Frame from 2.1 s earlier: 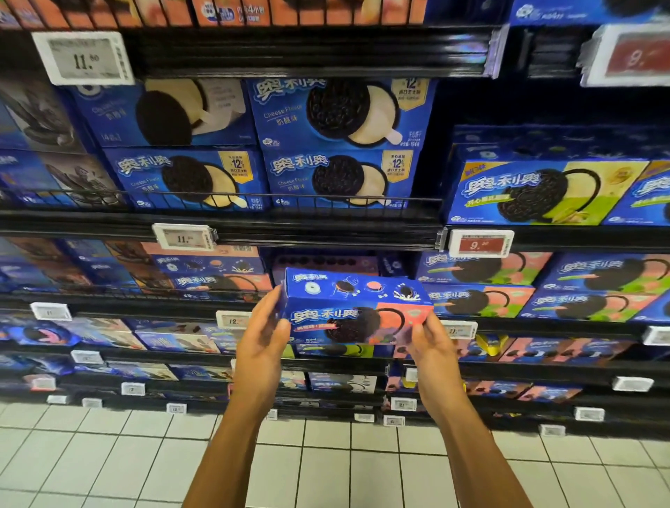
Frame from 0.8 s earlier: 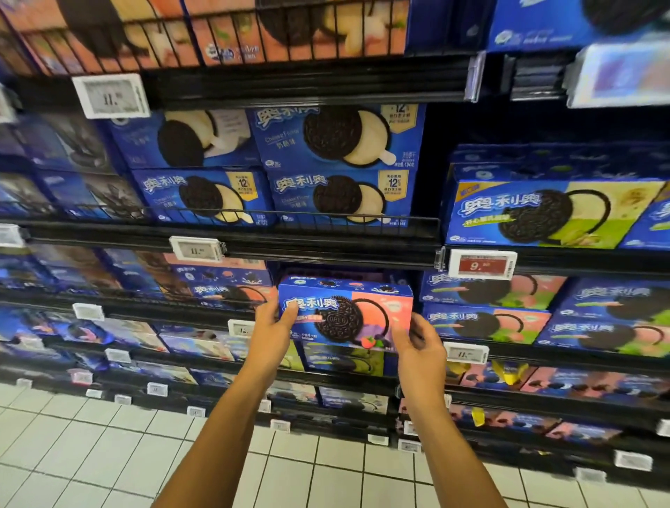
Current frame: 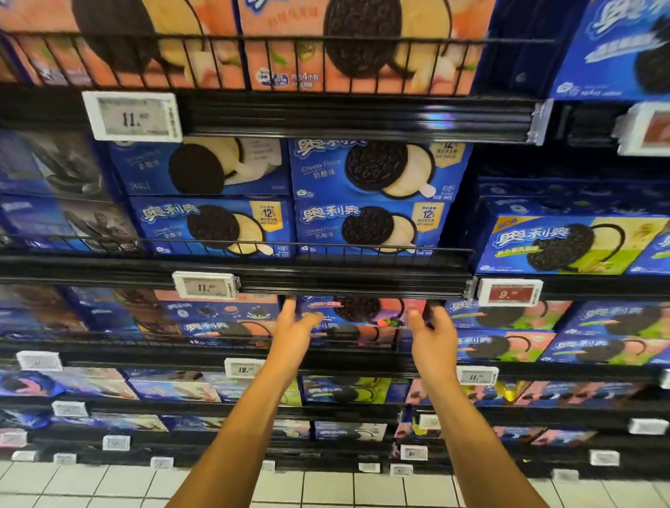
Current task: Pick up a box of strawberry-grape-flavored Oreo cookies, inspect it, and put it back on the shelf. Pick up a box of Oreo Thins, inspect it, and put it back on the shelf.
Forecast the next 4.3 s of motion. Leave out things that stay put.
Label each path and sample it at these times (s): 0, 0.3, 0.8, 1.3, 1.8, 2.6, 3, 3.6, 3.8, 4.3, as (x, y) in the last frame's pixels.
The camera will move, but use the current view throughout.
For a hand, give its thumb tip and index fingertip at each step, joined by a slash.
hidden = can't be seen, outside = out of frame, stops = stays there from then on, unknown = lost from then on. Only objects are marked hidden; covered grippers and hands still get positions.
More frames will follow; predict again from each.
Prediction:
blue and grey Oreo Thins box: (50, 166) (50, 166) (50, 166) (50, 166) (50, 166) (50, 166) (50, 166) (48, 170) (29, 170) outside
left hand: (318, 316)/(313, 296) (321, 320)/(314, 297) (323, 322)/(296, 293) (308, 350)/(291, 315) (225, 375)/(225, 359) (128, 321)/(127, 301) (19, 248)/(7, 219) outside outside outside
right hand: (413, 312)/(412, 311) (401, 307)/(400, 304) (397, 313)/(398, 302) (394, 325)/(404, 306) (325, 344)/(323, 319) (272, 315)/(273, 301) (157, 255)/(142, 237) (89, 201)/(112, 159) (72, 190)/(91, 147) (74, 229)/(89, 201)

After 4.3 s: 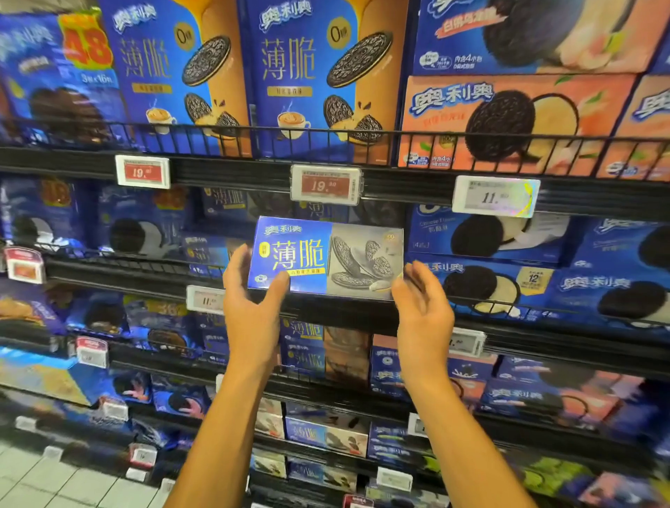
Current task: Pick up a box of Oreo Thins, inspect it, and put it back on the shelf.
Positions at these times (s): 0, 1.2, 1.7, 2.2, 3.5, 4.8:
blue and grey Oreo Thins box: (327, 259) (500, 342) (558, 357) (626, 386) (489, 357) (444, 329)
left hand: (284, 276)/(250, 248) (421, 349)/(401, 312) (482, 371)/(448, 321) (587, 410)/(592, 349) (421, 332)/(441, 301) (375, 327)/(380, 303)
right hand: (396, 281)/(410, 259) (601, 364)/(608, 326) (668, 388)/(668, 357) outside (567, 380)/(544, 374) (536, 327)/(514, 326)

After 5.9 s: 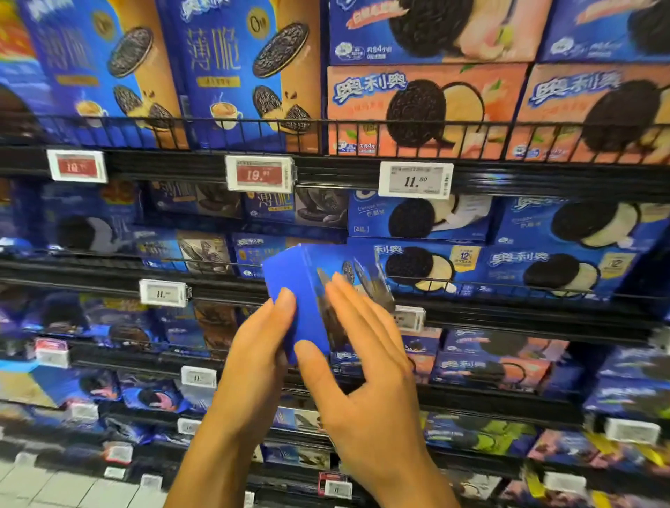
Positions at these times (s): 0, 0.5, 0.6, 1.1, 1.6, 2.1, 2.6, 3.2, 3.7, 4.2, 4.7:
blue and grey Oreo Thins box: (327, 293) (339, 287) (351, 292) (362, 288) (353, 291) (383, 291) (381, 292) (297, 279) (277, 248) (284, 220) (285, 213)
left hand: (297, 296)/(331, 287) (262, 283)/(297, 263) (270, 285)/(306, 265) (284, 273)/(322, 263) (269, 276)/(308, 264) (346, 302)/(375, 281) (269, 293)/(262, 268) (223, 280)/(225, 256) (214, 245)/(220, 226) (220, 214)/(226, 198) (226, 210)/(224, 193)
right hand: (296, 350)/(322, 276) (428, 295)/(437, 266) (432, 301)/(427, 277) (449, 303)/(435, 279) (435, 303)/(444, 276) (385, 311)/(376, 270) (467, 290)/(422, 267) (371, 284)/(373, 265) (324, 251)/(332, 230) (327, 224)/(347, 210) (327, 221)/(329, 221)

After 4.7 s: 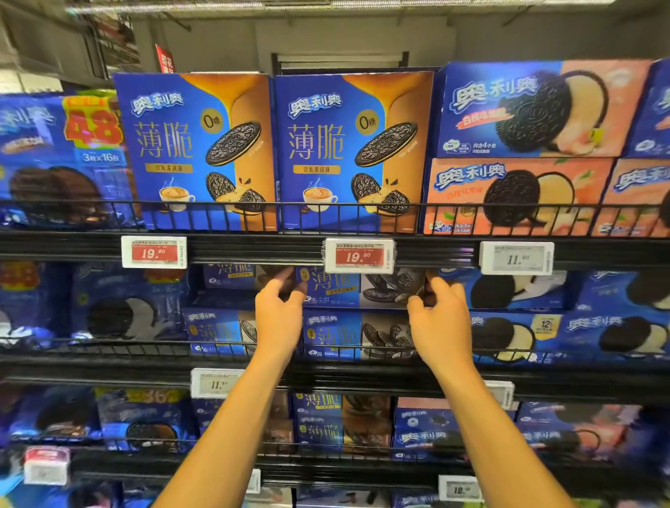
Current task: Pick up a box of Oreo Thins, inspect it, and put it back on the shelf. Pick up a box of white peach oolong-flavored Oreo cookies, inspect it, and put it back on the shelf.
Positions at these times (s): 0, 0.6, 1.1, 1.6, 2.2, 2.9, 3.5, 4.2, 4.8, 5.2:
blue and peach white peach oolong Oreo box: (538, 109) (538, 109) (538, 109) (538, 109) (534, 112) (594, 24) outside outside outside outside
left hand: (300, 287)/(296, 269) (309, 294)/(296, 273) (402, 318)/(396, 284) (497, 145)/(486, 99) (474, 129)/(453, 48) (500, 50)/outside outside unknown
right hand: (414, 296)/(414, 295) (416, 300)/(421, 279) (479, 307)/(480, 276) (651, 147)/(658, 107) (595, 121)/(629, 35) (644, 71)/outside outside unknown

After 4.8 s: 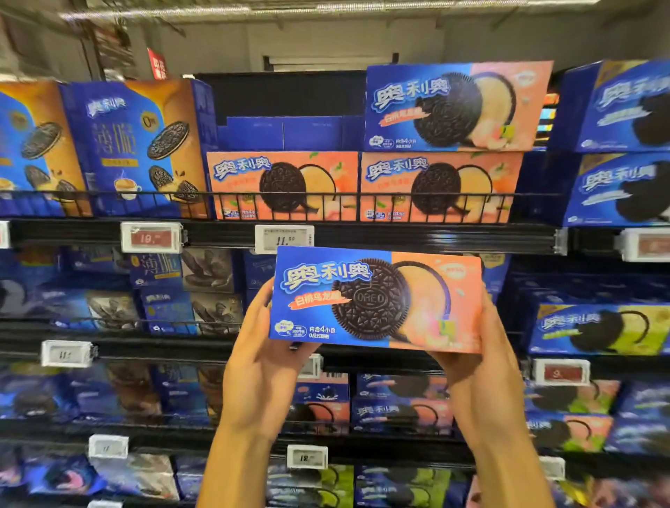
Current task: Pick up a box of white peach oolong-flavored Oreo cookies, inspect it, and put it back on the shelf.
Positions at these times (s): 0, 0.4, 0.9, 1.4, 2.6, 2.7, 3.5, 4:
blue and peach white peach oolong Oreo box: (376, 300) (375, 324) (364, 325) (354, 325) (366, 330) (364, 329) (329, 342) (322, 342)
left hand: (272, 309)/(285, 282) (269, 339)/(279, 309) (260, 345)/(272, 316) (253, 340)/(265, 310) (356, 364)/(343, 306) (353, 363)/(340, 306) (268, 321)/(272, 296) (239, 330)/(252, 308)
right hand: (484, 313)/(463, 285) (486, 335)/(463, 310) (469, 344)/(450, 312) (459, 346)/(440, 319) (394, 375)/(374, 362) (392, 375)/(374, 363) (399, 367)/(372, 361) (399, 363)/(378, 352)

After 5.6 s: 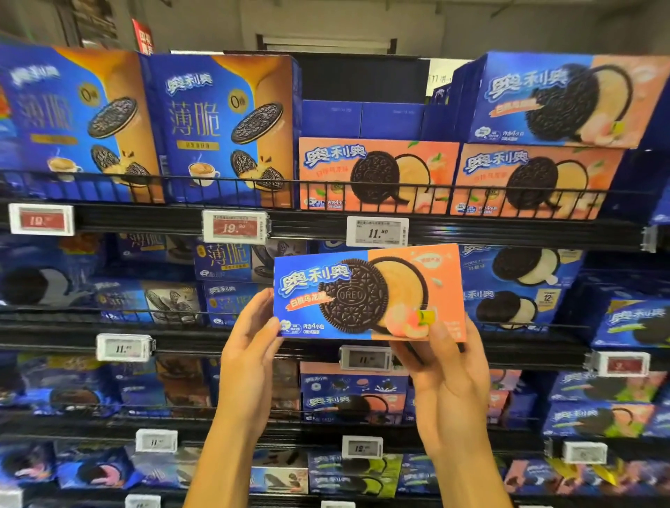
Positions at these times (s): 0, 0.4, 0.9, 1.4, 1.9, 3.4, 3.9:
blue and peach white peach oolong Oreo box: (370, 293) (365, 275) (280, 287) (275, 321) (284, 350) (259, 376) (234, 377)
left hand: (278, 319)/(272, 289) (310, 317)/(324, 283) (247, 301)/(292, 288) (184, 326)/(236, 301) (205, 353)/(247, 331) (161, 379)/(206, 356) (178, 385)/(228, 352)
right hand: (436, 325)/(443, 298) (378, 317)/(431, 276) (277, 361)/(302, 288) (382, 343)/(403, 313) (367, 371)/(374, 331) (345, 394)/(361, 357) (213, 427)/(261, 358)

